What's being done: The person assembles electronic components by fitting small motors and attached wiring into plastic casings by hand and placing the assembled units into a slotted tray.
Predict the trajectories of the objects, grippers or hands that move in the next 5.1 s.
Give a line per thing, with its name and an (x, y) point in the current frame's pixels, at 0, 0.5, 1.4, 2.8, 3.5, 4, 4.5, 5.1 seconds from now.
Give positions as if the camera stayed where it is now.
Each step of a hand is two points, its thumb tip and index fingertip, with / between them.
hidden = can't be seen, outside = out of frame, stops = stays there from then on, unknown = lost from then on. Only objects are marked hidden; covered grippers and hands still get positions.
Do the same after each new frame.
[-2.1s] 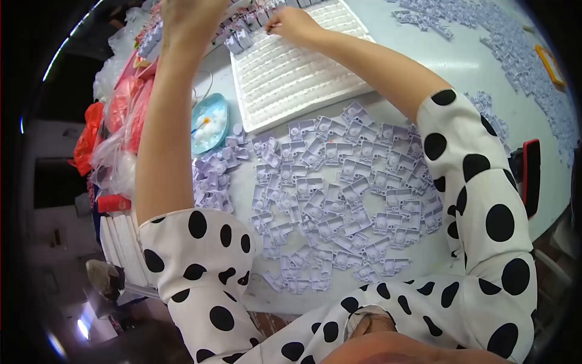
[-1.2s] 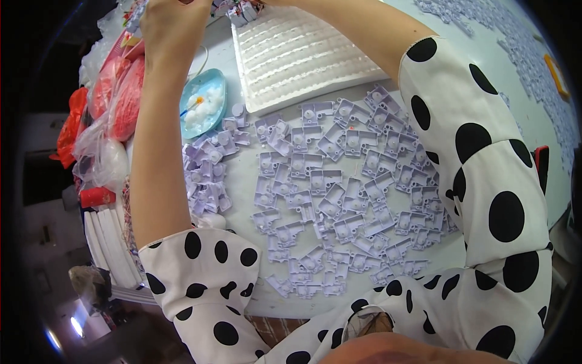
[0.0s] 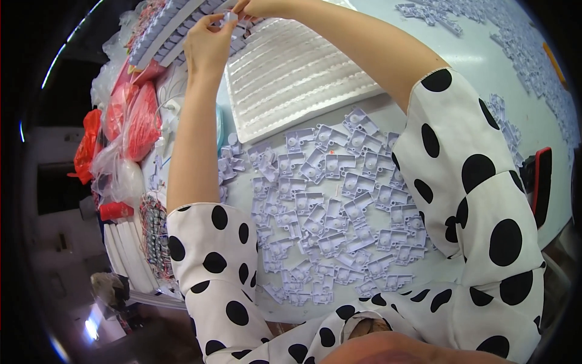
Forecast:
assembled lavender motor unit: (230, 18) (247, 19) hidden hidden hidden hidden hidden hidden
lavender plastic casing base: hidden hidden hidden (395, 295) (399, 278) (416, 287) stops
left hand: (237, 21)/(223, 21) (257, 24)/(245, 21) (239, 27)/(229, 29) (343, 321)/(343, 313) (303, 324)/(296, 315) (174, 275)/(169, 269) (185, 224)/(183, 218) (166, 243)/(165, 236)
right hand: (244, 16)/(237, 19) (248, 22)/(239, 15) (223, 16)/(218, 11) (456, 282)/(451, 275) (409, 249)/(413, 237) (435, 245)/(435, 232) (451, 282)/(453, 272) (447, 248)/(445, 235)

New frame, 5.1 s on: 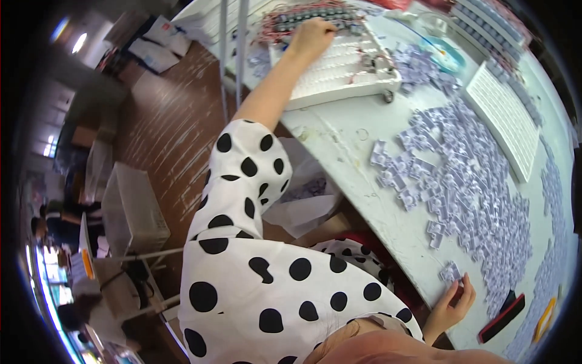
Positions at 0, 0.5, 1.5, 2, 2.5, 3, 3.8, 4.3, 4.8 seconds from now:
left hand: (330, 33)/(334, 31) (332, 32)/(334, 28) (356, 40)/(360, 38) (356, 34)/(359, 29) (364, 35)/(369, 35) (372, 31)/(370, 33) (337, 18)/(338, 13) (319, 18)/(317, 13) (321, 59)/(326, 44)

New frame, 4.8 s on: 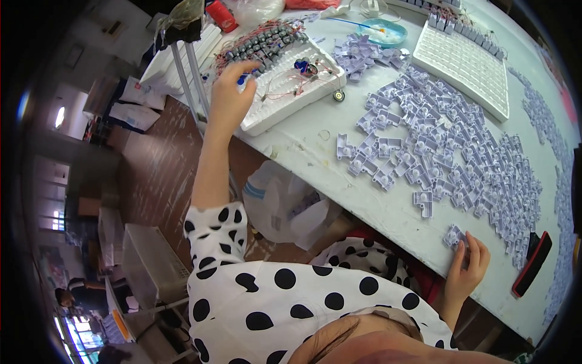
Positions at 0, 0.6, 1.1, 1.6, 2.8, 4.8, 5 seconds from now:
small motor with wires and speaker: hidden hidden (229, 30) outside (459, 257) (459, 269) (458, 269)
left hand: (260, 83)/(261, 68) (294, 67)/(297, 57) (243, 28)/(239, 22) outside (446, 259)/(457, 256) (445, 267)/(458, 256) (447, 267)/(458, 260)
right hand: (463, 245)/(468, 234) (464, 242)/(470, 233) (464, 239)/(469, 230) (463, 245)/(472, 238) (457, 272)/(466, 268) (464, 281)/(466, 280) (464, 278)/(465, 278)

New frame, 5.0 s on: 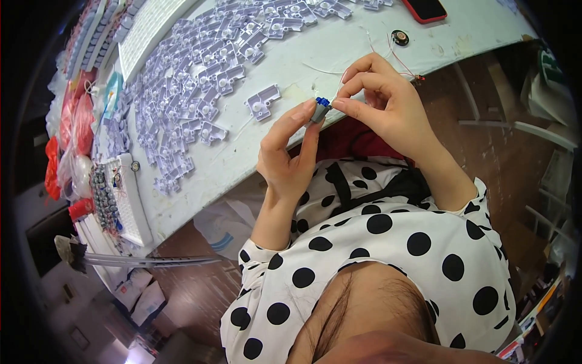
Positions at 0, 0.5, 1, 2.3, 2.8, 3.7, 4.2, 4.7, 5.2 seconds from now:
lavender plastic casing base: (263, 102) (263, 102) (263, 102) (279, 112) (286, 116) (285, 114) (278, 114) (275, 115) (276, 120)
small motor with wires and speaker: (319, 110) (314, 109) (311, 74) (283, 99) (295, 103) (295, 101) (285, 104) (280, 103) hidden
lavender plastic casing cover: hidden hidden hidden hidden hidden (141, 126) (251, 132) (239, 133) (269, 110)
left hand: (315, 122)/(294, 112) (311, 124)/(284, 107) (269, 119)/(245, 86) (293, 124)/(271, 88) (129, 139)/(120, 130) (131, 132)/(130, 119) (252, 143)/(251, 126) (245, 160)/(237, 136) (264, 144)/(250, 120)
right hand: (339, 104)/(341, 101) (337, 100)/(334, 85) (325, 83)/(321, 72) (303, 101)/(301, 96) (307, 108)/(303, 101) (307, 106)/(302, 100) (297, 110)/(294, 102) (292, 108)/(290, 95) (295, 91)/(290, 72)

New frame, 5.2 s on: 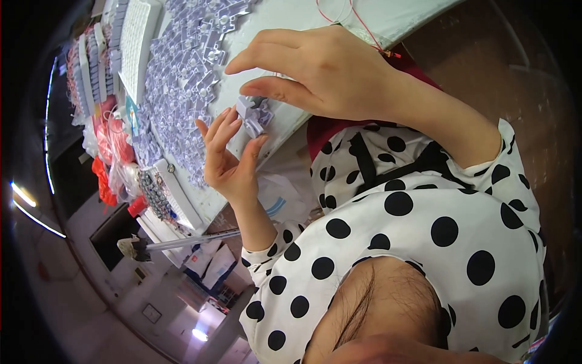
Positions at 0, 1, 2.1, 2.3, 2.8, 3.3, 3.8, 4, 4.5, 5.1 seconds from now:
lavender plastic casing cover: (248, 111) (246, 108) (255, 98) hidden hidden hidden hidden hidden hidden hidden
left hand: (266, 135)/(240, 120) (264, 136)/(254, 122) (270, 100)/(259, 79) unknown
right hand: (250, 97)/(246, 71) (250, 98)/(245, 79) (241, 75)/(252, 63) (245, 66)/(255, 56) (230, 54)/(241, 42) (256, 25)/(271, 14) (253, 22)/(267, 9) (243, 23)/(256, 10) (233, 45)/(243, 30) (239, 57)/(245, 41)

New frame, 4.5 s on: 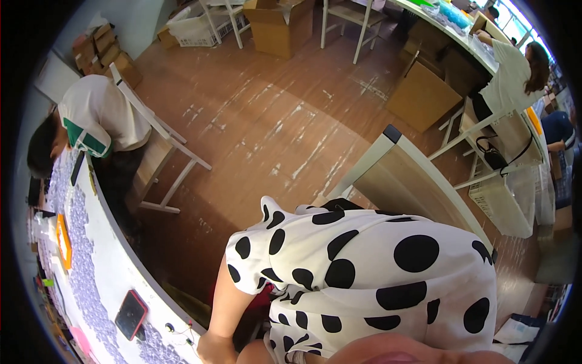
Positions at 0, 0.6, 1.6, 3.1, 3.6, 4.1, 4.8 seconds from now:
right hand: outside outside outside (310, 323)/(299, 327) (271, 330)/(267, 329) (278, 327)/(275, 324) (303, 302)/(303, 301)

